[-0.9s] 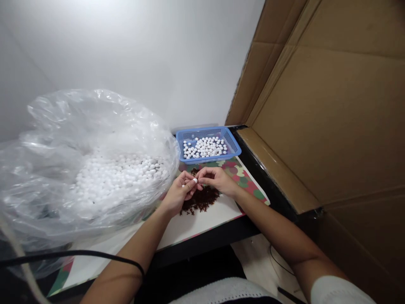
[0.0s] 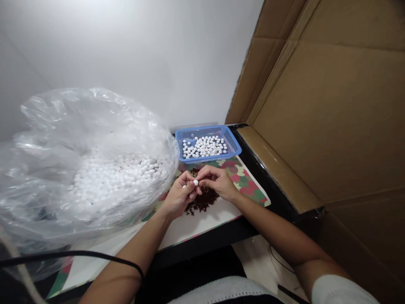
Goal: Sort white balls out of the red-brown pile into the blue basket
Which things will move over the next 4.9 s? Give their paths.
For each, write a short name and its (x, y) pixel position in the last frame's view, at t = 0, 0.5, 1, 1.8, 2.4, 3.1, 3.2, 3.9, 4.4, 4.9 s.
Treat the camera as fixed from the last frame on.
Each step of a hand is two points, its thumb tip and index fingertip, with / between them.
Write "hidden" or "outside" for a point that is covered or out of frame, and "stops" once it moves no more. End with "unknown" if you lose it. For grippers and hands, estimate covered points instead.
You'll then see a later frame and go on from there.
small white ball: hidden hidden hidden (185, 177) (187, 177) (191, 179) (191, 179) (193, 182) hidden hidden
left hand: (197, 180)/(192, 183) (199, 182)/(193, 185) (198, 183)/(193, 185) (188, 175)/(189, 174) (189, 176)/(189, 176) (195, 179)/(193, 178) (195, 179)/(194, 178) (196, 182)/(196, 182) (187, 171)/(186, 181) (193, 176)/(191, 183)
right hand: (198, 183)/(198, 180) (200, 184)/(200, 182) (200, 188)/(197, 181) (213, 152)/(211, 140) (203, 179)/(203, 181) (196, 180)/(197, 178) (195, 180)/(196, 179) (195, 183)/(196, 182) (207, 179)/(205, 181) (204, 185)/(200, 185)

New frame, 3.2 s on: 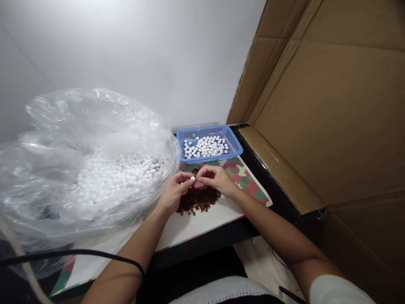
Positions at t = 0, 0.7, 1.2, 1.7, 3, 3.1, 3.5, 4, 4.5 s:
small white ball: hidden hidden hidden hidden hidden hidden (186, 185) (191, 183) (195, 180)
left hand: (196, 179)/(195, 178) (198, 182)/(198, 182) (189, 171)/(187, 181) (194, 176)/(192, 183) (196, 179)/(193, 183) (196, 179)/(193, 182) (194, 186)/(190, 178) (196, 179)/(194, 177) (199, 180)/(197, 180)
right hand: (197, 180)/(198, 179) (197, 182)/(198, 181) (209, 179)/(206, 181) (206, 185)/(201, 184) (197, 184)/(194, 185) (196, 185)/(193, 183) (210, 147)/(206, 143) (207, 178)/(206, 180) (200, 179)/(197, 179)

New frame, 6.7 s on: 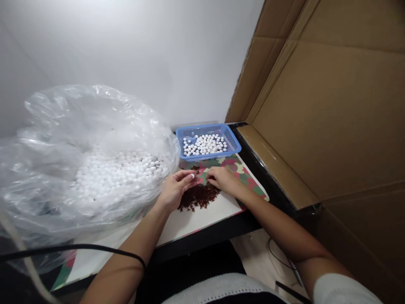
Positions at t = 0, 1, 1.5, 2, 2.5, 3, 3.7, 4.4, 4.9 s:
handful of white balls: hidden hidden hidden (127, 154) (190, 183) stops
left hand: (195, 176)/(195, 174) (196, 178)/(194, 177) (135, 165)/(126, 167) (135, 147)/(138, 147) (195, 172)/(199, 171) (195, 173)/(196, 176) (197, 176)/(195, 180) stops
right hand: (209, 179)/(206, 181) (194, 179)/(194, 175) (212, 140)/(209, 138) (219, 187)/(213, 185) (204, 177)/(205, 175) (199, 175)/(199, 175) (197, 178)/(200, 178) (213, 181)/(208, 181) (205, 178)/(206, 175)

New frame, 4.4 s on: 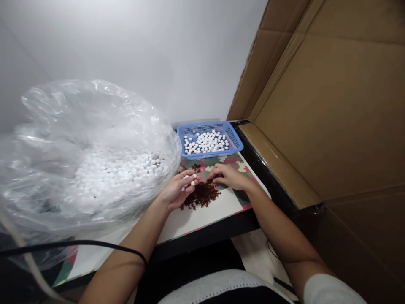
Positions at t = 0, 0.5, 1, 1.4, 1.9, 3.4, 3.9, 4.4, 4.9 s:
left hand: (197, 178)/(195, 173) (199, 175)/(196, 176) (198, 175)/(200, 175) (199, 177)/(200, 179) (201, 179)/(199, 183) (199, 176)/(199, 176) (199, 176)/(196, 179) (199, 178)/(196, 179) (194, 168)/(196, 173)
right hand: (214, 180)/(210, 179) (207, 176)/(207, 173) (204, 174)/(205, 174) (201, 177)/(202, 179) (200, 181)/(203, 179) (202, 172)/(203, 172) (201, 174)/(199, 174) (199, 175)/(197, 176) (205, 167)/(205, 168)

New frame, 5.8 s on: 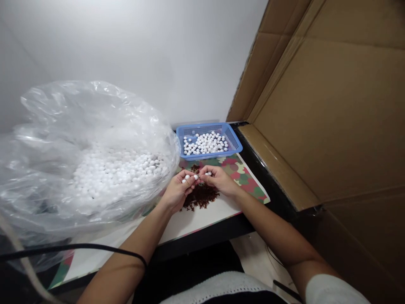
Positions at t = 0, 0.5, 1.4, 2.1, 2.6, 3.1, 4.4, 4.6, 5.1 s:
left hand: (198, 176)/(196, 178) (201, 178)/(197, 181) (196, 175)/(198, 174) (200, 179)/(200, 181) (200, 179)/(200, 179) (200, 180)/(200, 182) (190, 171)/(191, 173) (192, 172)/(192, 171) (193, 174)/(192, 173)
right hand: (200, 176)/(201, 178) (198, 180)/(202, 179) (216, 189)/(216, 186) (200, 176)/(199, 174) (199, 175)/(199, 175) (199, 175)/(197, 178) (207, 181)/(207, 183) (209, 176)/(208, 179) (198, 181)/(195, 181)

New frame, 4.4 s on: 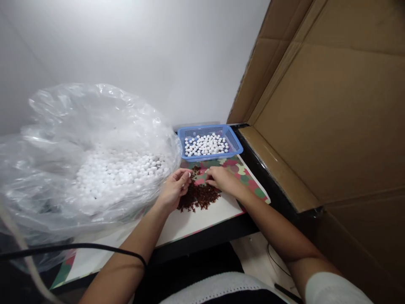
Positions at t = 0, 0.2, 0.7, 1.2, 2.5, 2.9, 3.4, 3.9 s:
right hand: (208, 181)/(208, 183) (210, 177)/(209, 180) (199, 182)/(196, 182) (200, 176)/(200, 178) (199, 177)/(199, 178) (199, 178)/(200, 178) (197, 177)/(195, 175) (203, 163)/(203, 160)

